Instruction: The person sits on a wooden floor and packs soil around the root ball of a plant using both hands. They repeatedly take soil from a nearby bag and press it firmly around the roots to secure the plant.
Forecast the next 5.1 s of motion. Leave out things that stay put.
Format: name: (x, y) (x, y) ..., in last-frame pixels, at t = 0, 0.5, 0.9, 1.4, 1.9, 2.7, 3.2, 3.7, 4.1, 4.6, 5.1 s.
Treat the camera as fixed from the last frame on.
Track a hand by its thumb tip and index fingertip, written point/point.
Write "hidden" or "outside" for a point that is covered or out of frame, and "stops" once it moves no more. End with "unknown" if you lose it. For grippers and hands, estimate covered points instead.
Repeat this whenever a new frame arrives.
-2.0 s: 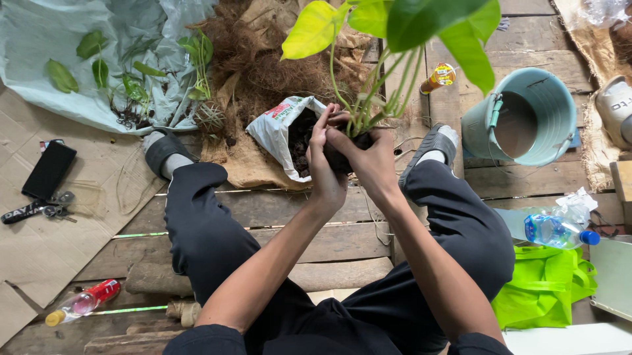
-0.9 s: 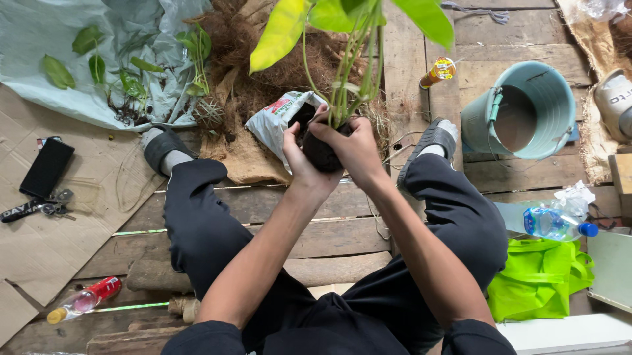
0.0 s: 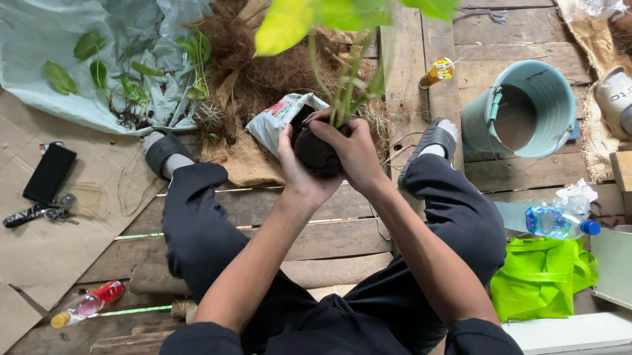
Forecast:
leafy green plant with soil root ball: (322, 147) (328, 151) (325, 152) (312, 153) (311, 157) (297, 158) (307, 157) (305, 157) (307, 161) stops
left hand: (289, 128)/(327, 117) (307, 120)/(335, 118) (306, 120)/(332, 116) (283, 125)/(314, 120) (283, 125)/(317, 126) (270, 126)/(306, 122) (277, 128)/(310, 122) (276, 124)/(307, 117) (279, 127)/(312, 120) (278, 127)/(315, 119) (280, 125)/(318, 120)
right hand: (316, 125)/(312, 123) (312, 147)/(313, 143) (308, 150)/(314, 123) (313, 168)/(320, 128) (312, 169)/(317, 138) (318, 153)/(314, 130) (301, 166)/(309, 130) (330, 148)/(323, 130) (330, 157)/(325, 140) (332, 157)/(329, 143) (333, 157)/(332, 139)

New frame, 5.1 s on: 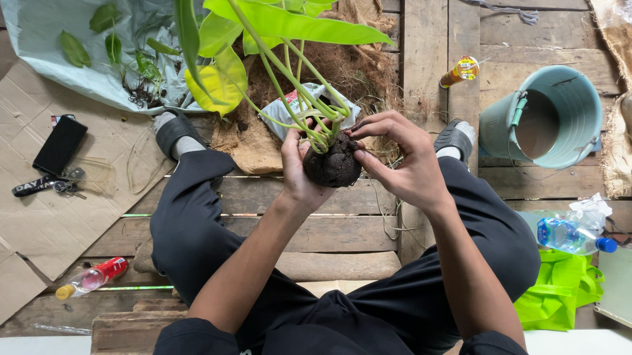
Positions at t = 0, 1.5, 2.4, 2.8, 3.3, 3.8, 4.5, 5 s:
leafy green plant with soil root ball: (332, 159) (314, 155) (356, 142) (357, 142) (345, 145) (342, 146) (322, 137) (324, 139)
left hand: (304, 118)/(344, 116) (280, 124)/(320, 121) (332, 112)/(358, 105) (329, 117)/(359, 109) (323, 121)/(349, 121) (326, 116)/(348, 116) (299, 113)/(327, 105) (299, 114)/(334, 109)
right hand: (358, 157)/(359, 138) (394, 127)/(393, 113) (338, 137)/(348, 116) (337, 144)/(346, 117) (333, 152)/(342, 120) (361, 128)/(353, 115) (330, 169)/(341, 107) (331, 166)/(339, 112)

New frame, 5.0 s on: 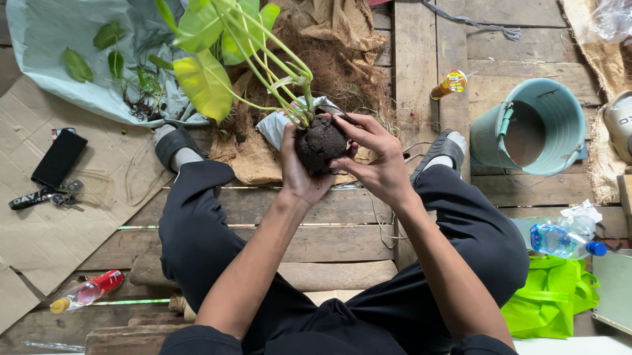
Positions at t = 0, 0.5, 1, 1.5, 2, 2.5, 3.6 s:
leafy green plant with soil root ball: (320, 143) (326, 149) (323, 150) (324, 149) (320, 149) (328, 141) (335, 145)
left hand: (296, 120)/(329, 116) (299, 123)/(337, 123) (303, 122)/(336, 126) (295, 126)/(331, 126) (288, 127)/(327, 125) (316, 117)/(334, 93) (316, 122)/(338, 106)
right hand: (328, 168)/(334, 117) (342, 173)/(342, 126) (340, 163)/(349, 116) (329, 169)/(345, 118) (337, 157)/(340, 131) (340, 118)/(341, 98) (341, 140)/(338, 119)

